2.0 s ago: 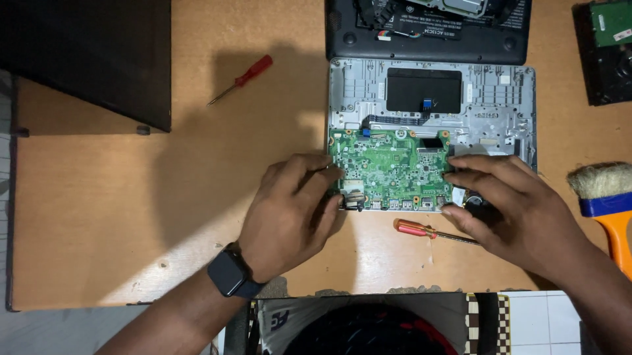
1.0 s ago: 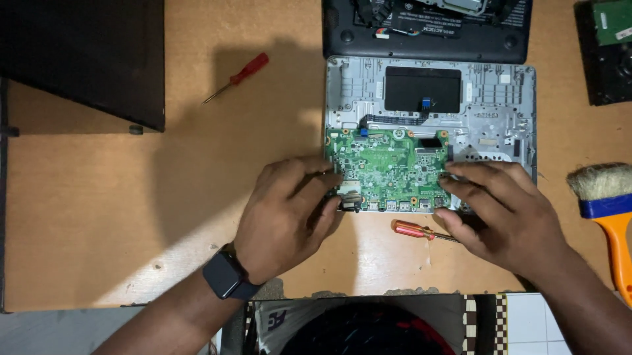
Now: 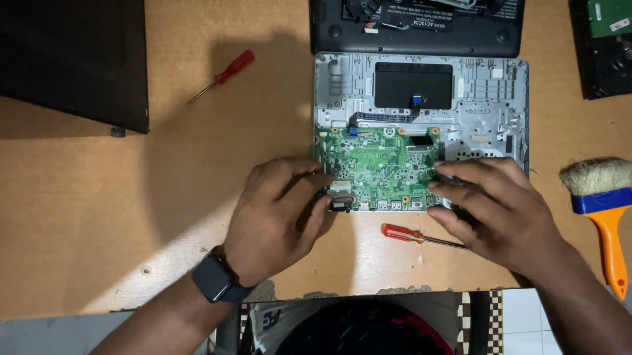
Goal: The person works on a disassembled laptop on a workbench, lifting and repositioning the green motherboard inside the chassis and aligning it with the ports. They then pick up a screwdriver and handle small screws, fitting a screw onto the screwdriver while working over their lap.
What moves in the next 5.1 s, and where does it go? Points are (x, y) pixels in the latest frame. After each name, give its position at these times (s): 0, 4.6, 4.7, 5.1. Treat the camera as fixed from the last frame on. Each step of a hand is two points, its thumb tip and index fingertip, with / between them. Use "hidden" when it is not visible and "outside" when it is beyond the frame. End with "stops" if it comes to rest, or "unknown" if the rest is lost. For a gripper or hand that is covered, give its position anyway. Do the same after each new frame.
left hand: (324, 201)/(328, 178) (317, 198)/(323, 169) (317, 199)/(323, 169) (321, 201)/(311, 161)

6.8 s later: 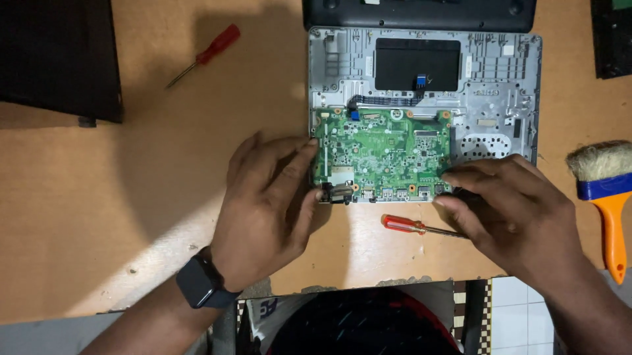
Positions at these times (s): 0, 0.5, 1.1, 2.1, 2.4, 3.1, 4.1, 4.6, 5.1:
left hand: (317, 190)/(313, 146) (319, 190)/(315, 152) (319, 184)/(317, 168) (318, 194)/(328, 173) stops
right hand: (438, 204)/(447, 180) (473, 192)/(471, 170) (461, 205)/(468, 171) (454, 214)/(452, 168) (451, 217)/(444, 177) (457, 210)/(443, 175) (458, 215)/(446, 175) (457, 214)/(444, 176) (457, 210)/(444, 176)

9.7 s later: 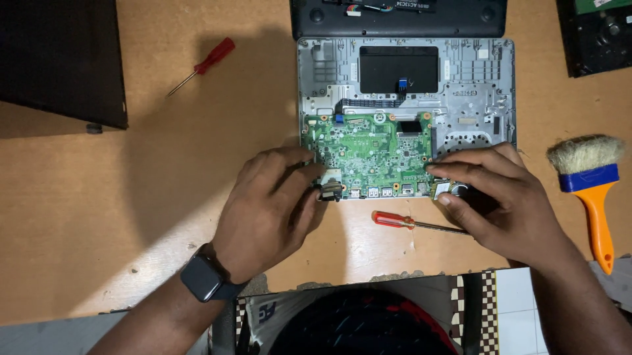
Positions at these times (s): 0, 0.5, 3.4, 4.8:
green laptop motherboard: (368, 156) (368, 156) (407, 209) (364, 164)
small wireless card with white label: (441, 188) (442, 188) (448, 176) (448, 176)
left hand: (314, 191)/(322, 167) (314, 192)/(321, 168) outside (329, 196)/(330, 118)
right hand: (441, 199)/(431, 172) (440, 200)/(432, 170) (388, 342)/(376, 320) (443, 138)/(436, 124)

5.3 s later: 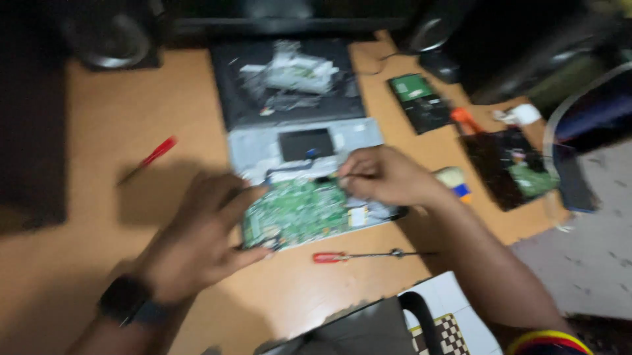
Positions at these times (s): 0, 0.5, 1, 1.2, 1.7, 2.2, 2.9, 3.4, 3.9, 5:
green laptop motherboard: (295, 212) (305, 205) (301, 203) (301, 204) (300, 202) (294, 205) (293, 204) (299, 208) (300, 181) (301, 209)
left hand: (268, 255)/(265, 196) (260, 257)/(260, 188) (259, 251)/(257, 184) (258, 254)/(258, 185) (260, 257)/(261, 185) (257, 238)/(260, 185) (259, 255)/(262, 180) (251, 217)/(255, 182) (244, 191)/(243, 173) (234, 216)/(242, 170)
right hand: (344, 184)/(341, 181) (344, 176)/(337, 174) (357, 175)/(342, 169) (359, 176)/(343, 170) (355, 173)/(343, 163) (355, 181)/(342, 169) (352, 187)/(342, 165) (354, 181)/(350, 175) (366, 160)/(368, 152) (351, 184)/(343, 172)

